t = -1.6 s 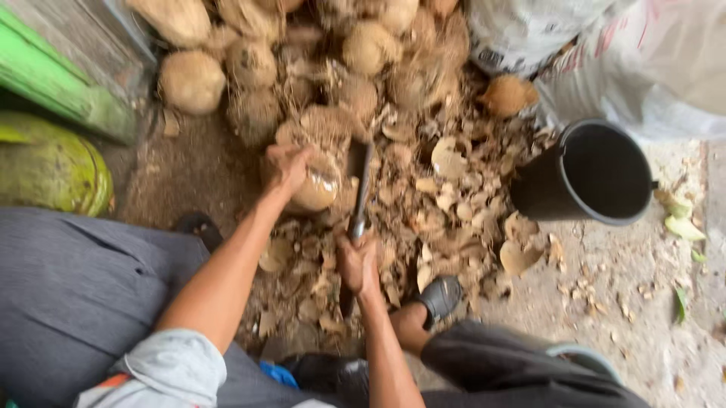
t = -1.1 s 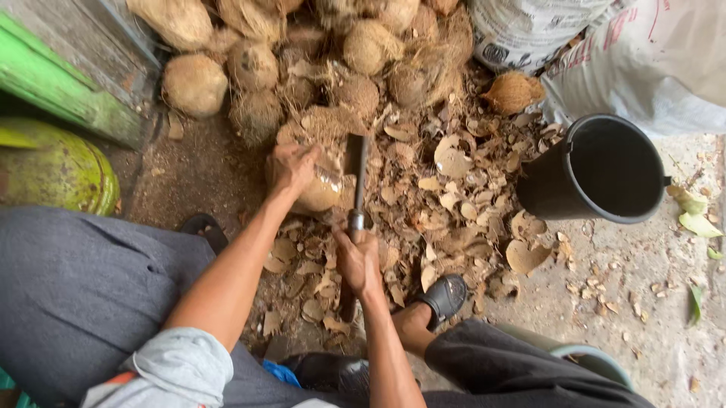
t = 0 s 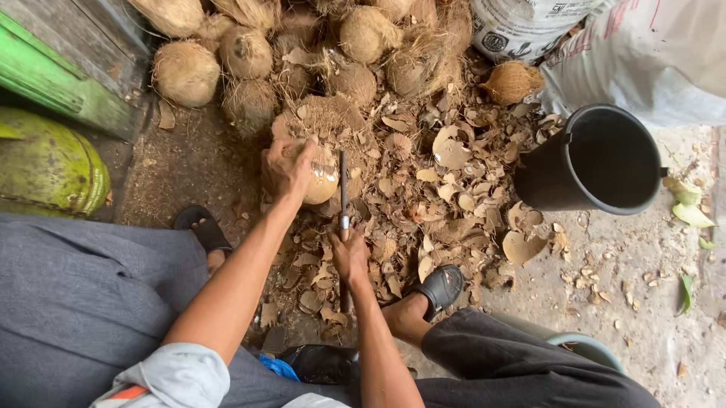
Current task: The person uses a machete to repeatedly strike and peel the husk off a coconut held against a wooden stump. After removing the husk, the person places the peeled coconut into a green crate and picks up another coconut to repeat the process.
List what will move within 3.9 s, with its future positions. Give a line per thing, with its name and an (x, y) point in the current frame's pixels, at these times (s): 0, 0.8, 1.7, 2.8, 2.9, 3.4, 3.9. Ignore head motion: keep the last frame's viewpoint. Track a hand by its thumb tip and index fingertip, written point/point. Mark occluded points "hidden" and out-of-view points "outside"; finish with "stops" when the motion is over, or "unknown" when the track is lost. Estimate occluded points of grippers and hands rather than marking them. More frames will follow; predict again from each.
machete with wooden handle: (344, 221) (357, 211) (343, 217) (366, 221) (337, 224) (351, 211) (371, 210)
partly shelled coconut: (311, 175) (310, 171) (303, 176) (305, 185) (307, 177) (296, 175) (305, 172)
left hand: (309, 139)/(296, 148) (312, 144)/(303, 152) (300, 139)/(298, 144) (295, 145)/(295, 147) (299, 145)/(297, 153) (286, 146)/(280, 149) (302, 155)/(289, 143)
right hand: (337, 228)/(342, 242) (341, 220)/(339, 226) (337, 229)/(337, 238) (342, 220)/(339, 236) (322, 238)/(318, 248) (334, 224)/(342, 239) (344, 214)/(345, 233)

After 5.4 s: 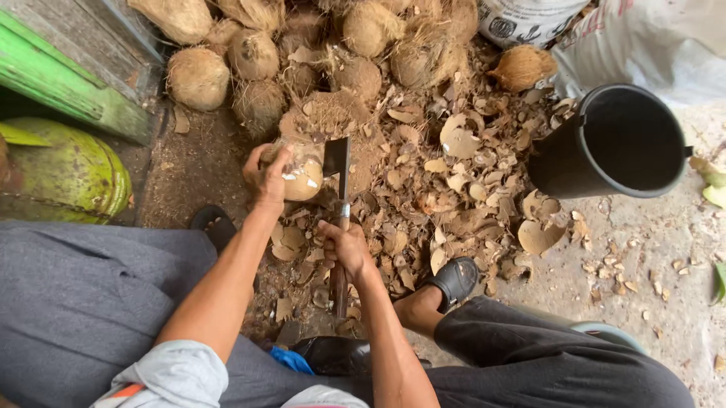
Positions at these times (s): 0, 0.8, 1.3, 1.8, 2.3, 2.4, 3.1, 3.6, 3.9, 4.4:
machete with wooden handle: (343, 210) (350, 206) (352, 211) (409, 195) (387, 190) (363, 208) (394, 204) (349, 205) (358, 206) (358, 208)
partly shelled coconut: (296, 171) (310, 162) (304, 169) (307, 167) (312, 166) (312, 165) (316, 166) stops
left hand: (289, 151)/(280, 148) (304, 143)/(298, 142) (290, 140)/(279, 147) (308, 131)/(309, 132) (310, 128)/(308, 135) (309, 129)/(309, 137) (313, 128)/(311, 136) (314, 135)/(312, 147) (316, 131)/(313, 145) (317, 128)/(314, 141)
right hand: (323, 223)/(329, 236) (334, 226)/(327, 229) (335, 221)/(341, 232) (379, 204)/(379, 210) (353, 208)/(353, 218) (347, 207)/(345, 218) (356, 206)/(354, 221) (337, 209)/(339, 228) (340, 205)/(339, 213) (341, 215)/(344, 226)

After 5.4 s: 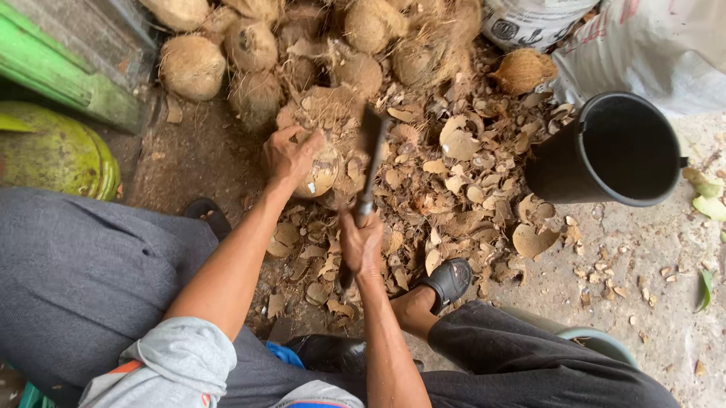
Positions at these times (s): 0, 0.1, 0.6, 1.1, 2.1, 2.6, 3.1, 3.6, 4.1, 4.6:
machete with wooden handle: (365, 204) (381, 200) (370, 197) (345, 204) (356, 197) (351, 204) (339, 213) (343, 216) (348, 214) (357, 218)
partly shelled coconut: (311, 167) (315, 162) (310, 162) (308, 160) (298, 170) (299, 172) (295, 167) (303, 161) (301, 163) (302, 172)
left hand: (320, 127)/(304, 126) (316, 130)/(307, 133) (315, 129)/(305, 134) (314, 131)/(306, 137) (284, 144)/(285, 146) (284, 144)/(286, 150) (281, 141)/(282, 152) (281, 133)/(275, 154) (281, 128)/(282, 148) (284, 129)/(280, 148)
right hand: (343, 208)/(349, 227) (352, 205)/(350, 219) (347, 202)/(348, 223) (333, 221)/(333, 228) (339, 213)/(338, 223) (334, 220)/(337, 233) (326, 229)/(333, 241) (339, 221)/(337, 237) (341, 226)/(336, 235) (339, 216)/(342, 234)

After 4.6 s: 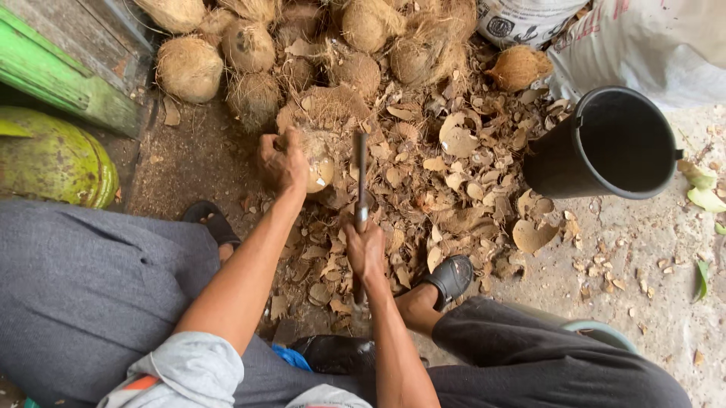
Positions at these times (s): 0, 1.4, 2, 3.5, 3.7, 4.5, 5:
machete with wooden handle: (361, 211) (359, 198) (374, 197) (346, 209) (369, 199) (335, 206) (346, 206)
left hand: (287, 119)/(283, 139) (303, 125)/(302, 137) (313, 124)/(299, 127) (311, 123)/(297, 126) (306, 122)/(299, 132) (317, 128)/(284, 127) (285, 124)/(291, 132)
right hand: (343, 208)/(346, 226) (343, 205)/(348, 224) (346, 204)/(347, 220) (336, 212)/(337, 225) (352, 206)/(352, 219) (317, 218)/(319, 232) (335, 213)/(339, 229)

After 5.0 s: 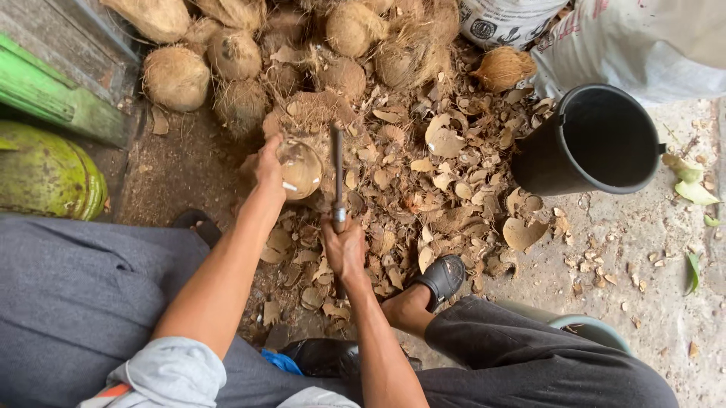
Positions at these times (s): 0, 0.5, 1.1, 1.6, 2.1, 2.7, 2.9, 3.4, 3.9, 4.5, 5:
machete with wooden handle: (339, 213) (344, 216) (346, 206) (341, 209) (339, 213) (375, 196) (337, 210) (336, 208) (332, 209) (342, 216) (341, 211)
left hand: (277, 135)/(284, 142) (292, 141)/(285, 152) (299, 149)/(285, 149) (285, 146)/(278, 156) (285, 146)/(279, 155) (294, 146)/(287, 150) (291, 146)/(276, 144) (296, 149)/(280, 143) (288, 151)/(276, 148) (285, 152)/(282, 161) (294, 147)/(285, 149)
right hand: (328, 220)/(333, 237) (337, 228)/(331, 233) (330, 213)/(335, 229) (326, 231)/(326, 240) (328, 219)/(332, 235) (347, 201)/(342, 210) (326, 225)/(319, 228) (318, 219)/(323, 231) (318, 222)/(321, 236) (336, 231)/(339, 237) (328, 222)/(330, 231)

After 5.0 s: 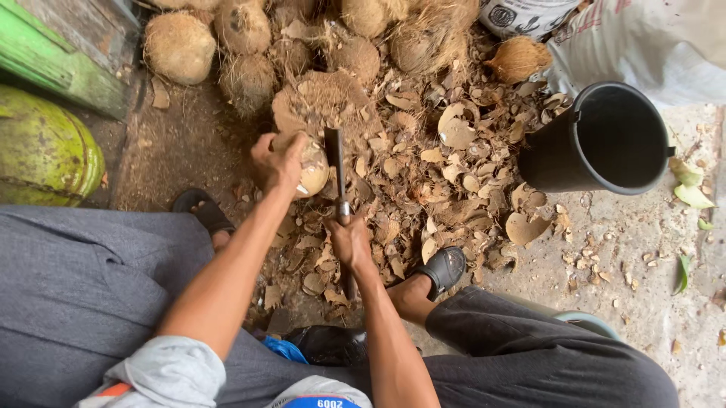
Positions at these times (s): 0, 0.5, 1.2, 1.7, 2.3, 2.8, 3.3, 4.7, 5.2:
machete with wooden handle: (343, 209) (392, 195) (344, 210) (341, 205) (341, 201) (345, 210) (340, 204) (348, 195) (349, 204)
left hand: (297, 140)/(287, 142) (308, 141)/(301, 143) (301, 136)/(292, 134) (293, 139)/(292, 140) (293, 126)/(273, 142) (283, 123)/(278, 130) (294, 132)/(288, 144) (297, 130)/(292, 143) (307, 130)/(298, 138)
right hand: (330, 219)/(331, 228) (358, 201)/(359, 216) (332, 220)/(336, 232) (330, 222)/(332, 235) (324, 219)/(332, 230) (332, 215)/(331, 230) (322, 214)/(327, 230) (331, 217)/(334, 231) (336, 215)/(338, 220)

